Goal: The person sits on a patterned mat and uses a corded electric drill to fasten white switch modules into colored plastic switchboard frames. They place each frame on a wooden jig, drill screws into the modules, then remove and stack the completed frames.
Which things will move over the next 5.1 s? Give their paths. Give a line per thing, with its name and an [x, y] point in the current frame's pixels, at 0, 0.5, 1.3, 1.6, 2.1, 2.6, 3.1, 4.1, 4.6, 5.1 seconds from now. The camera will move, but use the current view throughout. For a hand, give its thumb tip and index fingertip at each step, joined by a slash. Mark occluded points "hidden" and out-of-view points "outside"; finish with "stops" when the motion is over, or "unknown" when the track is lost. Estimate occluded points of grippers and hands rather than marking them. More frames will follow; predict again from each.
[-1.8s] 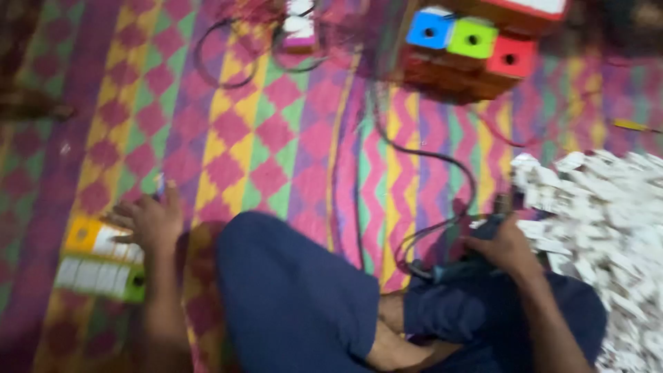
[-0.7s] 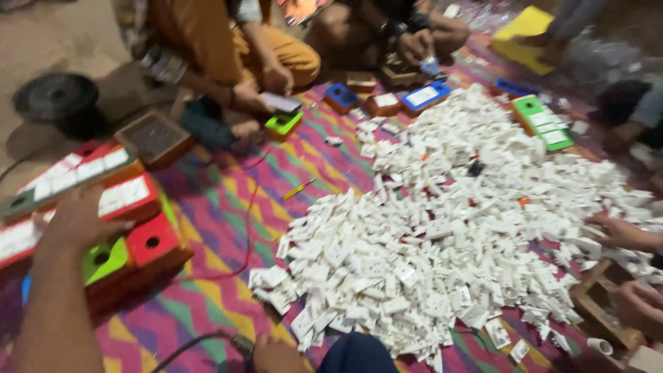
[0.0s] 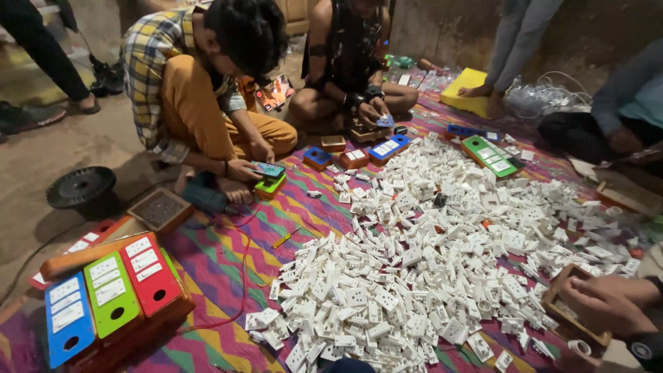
teal corded electric drill: [263, 365] [278, 350] [261, 360] [260, 362] outside outside [255, 331] [250, 330] [260, 321] [275, 313]
right hand: outside/[325, 369] [277, 350]/[296, 332] [252, 363]/[248, 345] outside outside/[226, 365] outside [255, 353]/[254, 326] [253, 347]/[252, 327] [263, 335]/[261, 322] [280, 318]/[270, 320]

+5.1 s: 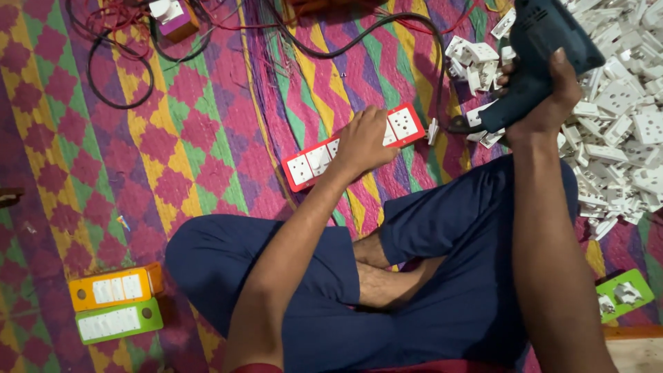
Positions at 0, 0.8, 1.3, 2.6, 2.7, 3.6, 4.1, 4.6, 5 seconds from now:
teal corded electric drill: [549, 44] [582, 35] [606, 28] [632, 23] [632, 22] [606, 32] [569, 47] [457, 93] [403, 139]
long red switchboard with white sockets: [353, 147] [360, 63] outside outside outside outside outside outside hidden
red switch panel with round hole: hidden hidden hidden outside outside [364, 112] [369, 123] [354, 99] [365, 97]
open wooden switchboard box: hidden hidden hidden hidden hidden [379, 128] [378, 136] [356, 115] [350, 113]
left hand: [394, 150]/[383, 117] [397, 56]/outside outside outside outside [372, 176]/[382, 154] [381, 193]/[358, 153] [332, 138]/[311, 109] [333, 117]/[324, 86]
right hand: [560, 54]/[523, 51] [598, 47]/[548, 47] [623, 37]/[572, 35] [649, 35]/[598, 26] [647, 36]/[598, 26] [617, 43]/[578, 31] [544, 74]/[540, 53] [451, 135]/[447, 109] [407, 174]/[403, 152]

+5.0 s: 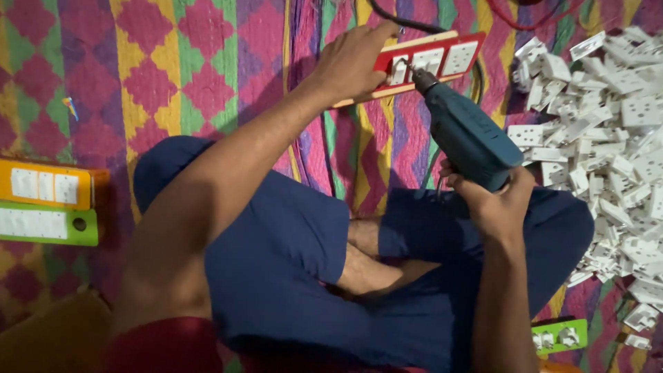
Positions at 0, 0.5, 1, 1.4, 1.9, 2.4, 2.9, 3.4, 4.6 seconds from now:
teal corded electric drill: [468, 135] [454, 126] [443, 122] [454, 120] [456, 123] [448, 124] [404, 135] [399, 135] [441, 128]
red switch panel with round hole: [409, 65] [398, 47] stops
left hand: [380, 75]/[386, 34] [376, 63]/[385, 28] [378, 63]/[387, 29] [377, 65]/[388, 26] [376, 65]/[386, 30] [374, 65]/[386, 29] [377, 64]/[387, 24] [381, 62]/[387, 26] [382, 57]/[389, 33]
right hand: [456, 175]/[460, 149] [450, 161]/[464, 136] [441, 165]/[452, 128] [444, 159]/[450, 141] [445, 161]/[451, 142] [443, 162]/[450, 138] [412, 180]/[436, 130] [406, 180]/[429, 131] [419, 158]/[442, 139]

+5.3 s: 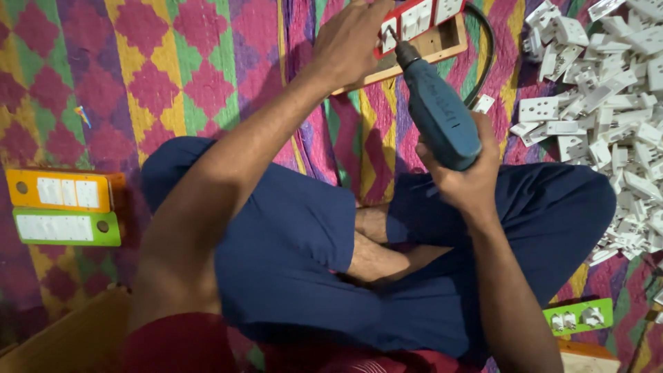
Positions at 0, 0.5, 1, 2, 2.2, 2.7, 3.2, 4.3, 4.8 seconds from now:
teal corded electric drill: [440, 114] [434, 109] [432, 118] [437, 114] [436, 115] [432, 115] [434, 116] [456, 111] [455, 111]
red switch panel with round hole: [396, 29] [389, 35] [361, 48] [344, 69] [350, 64] [348, 62] [351, 62] [345, 65] [345, 74]
left hand: [381, 47]/[384, 11] [376, 49]/[379, 2] [366, 45]/[340, 60] [358, 54]/[349, 65] [360, 51]/[345, 60] [360, 54]/[350, 67] [359, 53]/[349, 59] [385, 47]/[370, 52] [391, 47]/[375, 50]
right hand: [418, 147]/[447, 121] [415, 144]/[440, 113] [420, 151]/[442, 113] [420, 146]/[443, 118] [422, 147]/[443, 119] [418, 148]/[438, 116] [419, 148]/[441, 115] [434, 141]/[452, 120] [435, 142]/[449, 119]

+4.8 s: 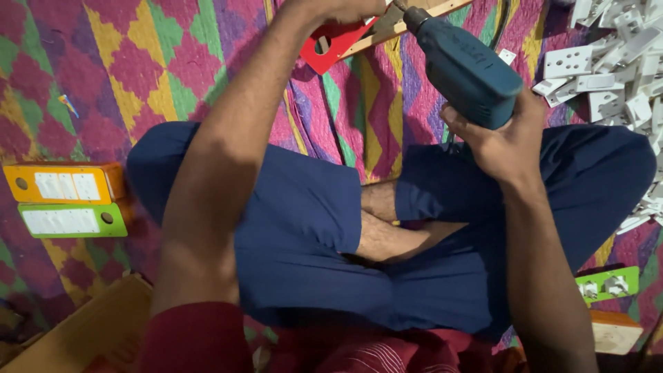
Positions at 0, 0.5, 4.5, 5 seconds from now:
right hand: [445, 110]/[462, 83] [444, 113]/[463, 88] [443, 123]/[476, 69] [456, 114]/[488, 66]

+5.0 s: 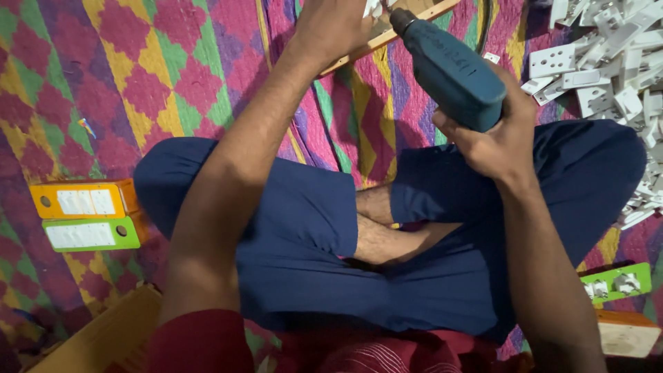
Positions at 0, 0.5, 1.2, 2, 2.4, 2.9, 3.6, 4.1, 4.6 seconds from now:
teal corded electric drill: [454, 75] [449, 72] [443, 74] [432, 64] [436, 66] [436, 74] [442, 80] [438, 75] [448, 71]
red switch panel with round hole: hidden [374, 5] outside outside outside outside [342, 18] stops
right hand: [435, 116]/[461, 69] [429, 115]/[460, 65] [425, 120]/[445, 76] [414, 102]/[441, 50] [416, 105]/[441, 55] [414, 119]/[445, 68] [428, 121]/[455, 68] [425, 114]/[455, 63] [431, 107]/[447, 74]

